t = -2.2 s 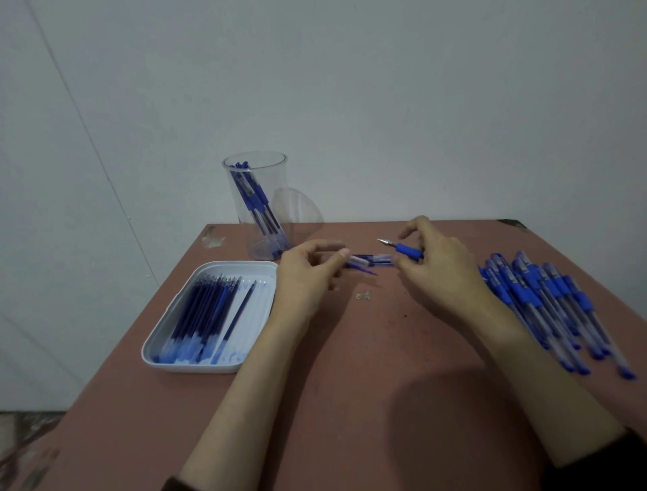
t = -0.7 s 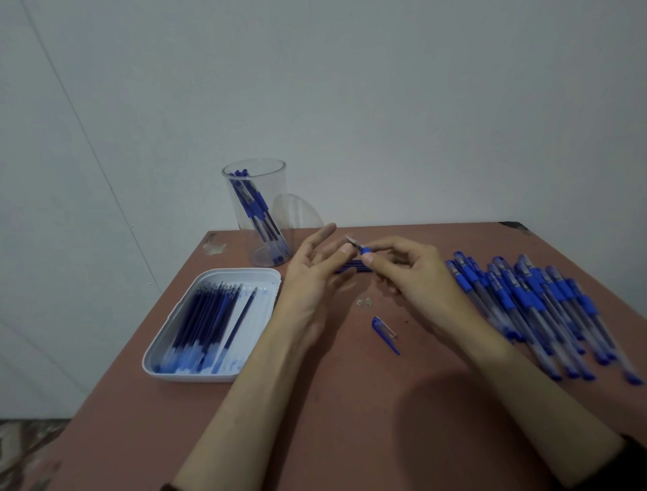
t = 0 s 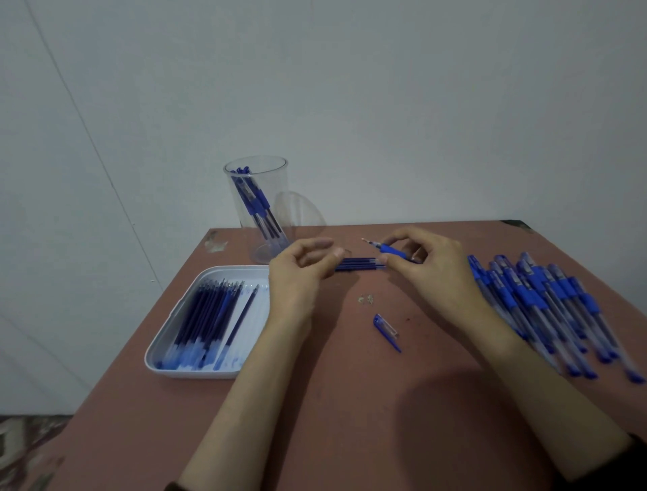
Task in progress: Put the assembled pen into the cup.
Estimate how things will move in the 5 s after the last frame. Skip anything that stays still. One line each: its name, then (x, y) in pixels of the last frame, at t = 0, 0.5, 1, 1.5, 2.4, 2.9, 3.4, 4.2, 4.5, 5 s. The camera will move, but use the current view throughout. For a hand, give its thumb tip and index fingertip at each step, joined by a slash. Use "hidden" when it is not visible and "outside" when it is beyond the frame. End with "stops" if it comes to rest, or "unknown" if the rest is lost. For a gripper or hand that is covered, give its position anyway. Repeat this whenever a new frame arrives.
blue-grip pen: (404, 256) (409, 253) (402, 265) (398, 267) (426, 249) (403, 262) (390, 271) (401, 261) (393, 263) (392, 263)
silver pen tip cone: (341, 250) (354, 277) (367, 303) stops
blue ink refill: (370, 242) (377, 239) (361, 268) (357, 274) (355, 251) (345, 258) stops
blue ink refill: (238, 325) (238, 325) (238, 325) (238, 325) (238, 325) (238, 325) (238, 325) (307, 234) (315, 236) (314, 240)
left hand: (345, 253)/(336, 243) (366, 306)/(374, 255) (366, 272)/(370, 262) (368, 275)/(368, 267) (335, 252)/(343, 250) (315, 245)/(327, 243) (255, 308)/(234, 307) (309, 233)/(302, 227) (314, 234)/(305, 230) (313, 236)/(305, 232)
right hand: (378, 255)/(381, 247) (386, 252)/(387, 244) (372, 274)/(370, 263) (378, 275)/(372, 267) (405, 245)/(403, 239) (382, 261)/(380, 256) (372, 275)/(370, 269) (383, 260)/(378, 257) (375, 264)/(371, 257) (374, 266)/(369, 258)

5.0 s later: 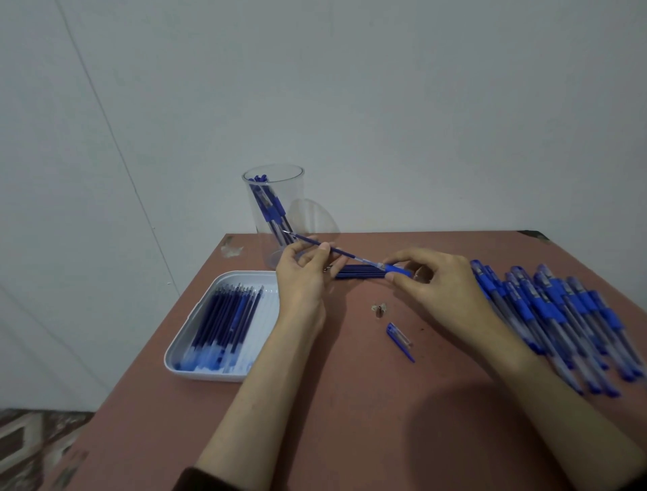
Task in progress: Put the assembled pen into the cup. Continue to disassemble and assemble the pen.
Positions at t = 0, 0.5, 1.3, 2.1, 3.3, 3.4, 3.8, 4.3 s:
blue-grip pen: (406, 272) (408, 275) (394, 271) (394, 262) (404, 280) (405, 280) (407, 290) (439, 275)
silver pen tip cone: (380, 312) (380, 312) (380, 312) (365, 251) (378, 245) (375, 242) (373, 248) (406, 234)
blue ink refill: (330, 248) (334, 249) (358, 255) (377, 255) hidden hidden hidden hidden
left hand: (328, 243)/(320, 239) (331, 244)/(324, 238) (367, 257)/(364, 250) (362, 254)/(362, 242) (376, 247)/(381, 248) (374, 246)/(383, 253) (381, 251)/(391, 254) (410, 333)/(412, 318)
right hand: (388, 275)/(383, 267) (387, 278)/(386, 268) (385, 272)/(377, 268) (387, 264)/(383, 260) (386, 252)/(375, 264) (387, 252)/(376, 259) (386, 262)/(367, 273) (413, 244)/(404, 245)

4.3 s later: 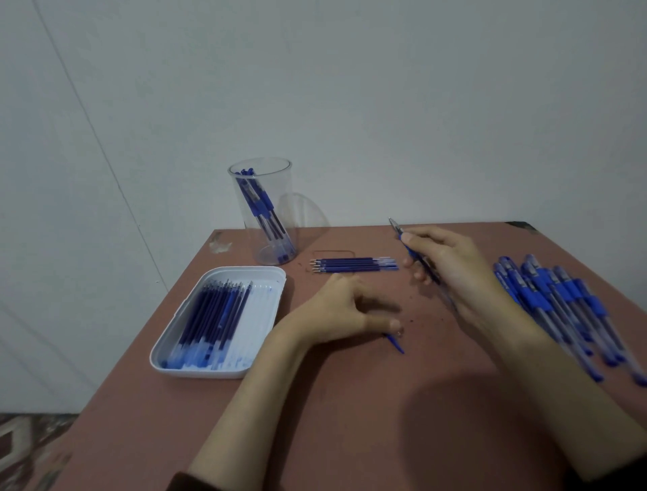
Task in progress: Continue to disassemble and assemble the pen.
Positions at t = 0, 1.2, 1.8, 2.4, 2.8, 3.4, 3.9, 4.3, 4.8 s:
blue-grip pen: (427, 266) (393, 271) (232, 92) (266, 213) (273, 215) stops
clear pen cap with blue clip: (392, 339) (353, 269) (206, 68) (267, 187) (270, 186) stops
blue-grip pen: hidden hidden hidden (489, 300) (487, 309) (485, 322) (412, 263) (413, 274) (427, 259)
clear pen cap with blue clip: hidden hidden hidden (464, 268) (460, 269) (454, 270) (391, 249) (366, 262) (386, 319)
left hand: (399, 325)/(402, 310) (365, 271)/(365, 263) (228, 79)/(219, 57) (274, 156)/(262, 164) (296, 141)/(286, 153) (376, 264)/(386, 262) (365, 257)/(374, 247) (370, 257)/(378, 250) (389, 304)/(384, 308)
right hand: (402, 237)/(393, 237) (375, 269)/(364, 264) (366, 253)/(367, 221) (359, 263)/(360, 246) (419, 242)/(418, 230) (458, 268)/(469, 270) (398, 253)/(400, 258) (374, 262)/(367, 261) (407, 254)/(396, 244)

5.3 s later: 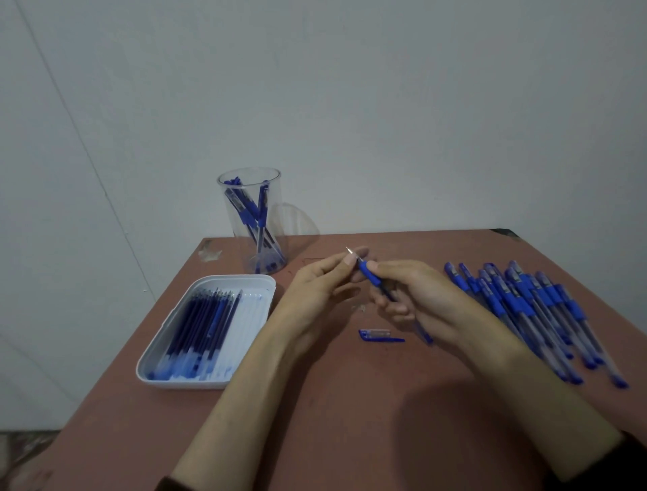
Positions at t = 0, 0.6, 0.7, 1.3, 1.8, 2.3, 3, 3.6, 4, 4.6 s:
blue-grip pen: (389, 294) (381, 254) (380, 254) (399, 259) (396, 276) (396, 274) (428, 263) (398, 276) (378, 281) (374, 286)
silver pen tip cone: (353, 253) (366, 237) (366, 238) (362, 297) (364, 314) stops
blue ink refill: hidden hidden hidden (376, 244) (358, 270) (350, 278) (348, 276) (341, 278) stops
left hand: (358, 257)/(372, 255) (335, 246)/(338, 235) (339, 254)/(337, 235) (364, 294)/(366, 286) (366, 287)/(364, 268) (363, 281)/(361, 268) (324, 274)/(332, 268) (320, 277)/(326, 269) (246, 298)/(234, 296) (229, 309)/(209, 308)
right hand: (364, 263)/(354, 283) (372, 249)/(368, 251) (372, 250)/(368, 250) (382, 253)/(382, 251) (370, 277)/(372, 271) (380, 275)/(371, 267) (412, 265)/(401, 260) (378, 280)/(373, 268) (364, 283)/(359, 275) (362, 289)/(357, 282)

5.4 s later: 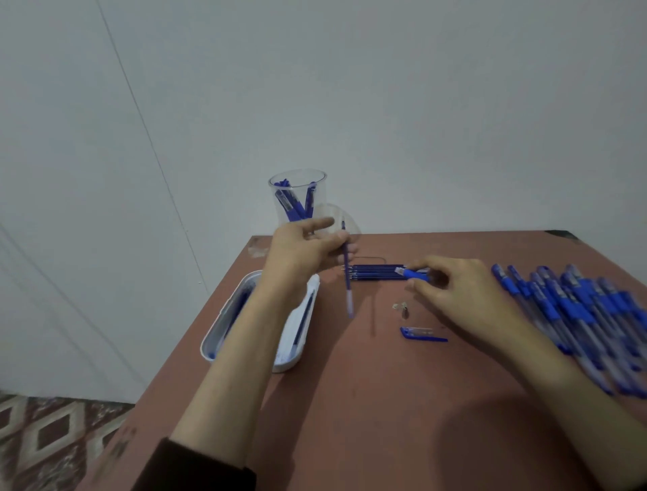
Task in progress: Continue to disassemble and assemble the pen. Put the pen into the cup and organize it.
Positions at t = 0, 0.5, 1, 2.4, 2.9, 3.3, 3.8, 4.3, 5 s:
blue-grip pen: (423, 276) (435, 270) (435, 268) (450, 268) (432, 267) (429, 269) (413, 259) (414, 274) (433, 281)
silver pen tip cone: (405, 312) (405, 312) (405, 312) (409, 313) (383, 251) (394, 258) (398, 247) (392, 247) (406, 238)
blue ink refill: (347, 269) (353, 245) (354, 247) (430, 221) (401, 257) hidden hidden hidden hidden
left hand: (344, 237)/(333, 224) (333, 234)/(331, 230) (335, 235)/(331, 232) (413, 311)/(413, 303) (382, 253)/(386, 245) (394, 261)/(389, 239) (401, 246)/(411, 250) (402, 247)/(410, 247) (411, 255)/(414, 248)
right hand: (409, 281)/(405, 272) (422, 272)/(416, 269) (420, 269)/(412, 264) (436, 238)/(423, 239) (413, 267)/(407, 265) (409, 267)/(400, 265) (405, 256)/(395, 254) (399, 258)/(388, 267) (417, 254)/(401, 266)

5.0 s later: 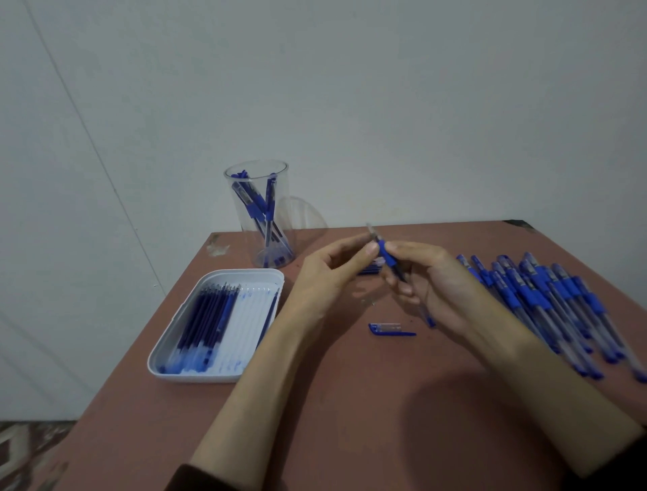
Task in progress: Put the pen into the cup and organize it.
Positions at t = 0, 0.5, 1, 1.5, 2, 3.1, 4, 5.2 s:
blue-grip pen: (400, 275) (411, 250) (405, 262) (394, 267) (377, 258) (269, 212) stops
clear pen cap with blue clip: (390, 329) (360, 277) (349, 265) (352, 268) (346, 250) (269, 183) stops
silver pen tip cone: (372, 231) (381, 238) (370, 262) hidden hidden hidden hidden hidden
blue-grip pen: (483, 292) (483, 292) (483, 292) (483, 292) (483, 292) (483, 292) (441, 269) (429, 268)
clear pen cap with blue clip: (462, 262) (462, 262) (462, 262) (462, 262) (462, 262) (462, 262) (429, 258) (385, 314)
left hand: (378, 249)/(381, 241) (369, 281)/(364, 275) (361, 269)/(360, 258) (367, 275)/(364, 263) (359, 256)/(358, 240) (271, 158)/(261, 182) (371, 269)/(379, 255) (375, 297)/(376, 296)
right hand: (384, 247)/(368, 260) (397, 249)/(389, 244) (395, 265)/(378, 255) (377, 265)/(368, 262) (371, 257)/(360, 252) (357, 274)/(351, 244) (433, 263)/(421, 254) (411, 268)/(405, 254)

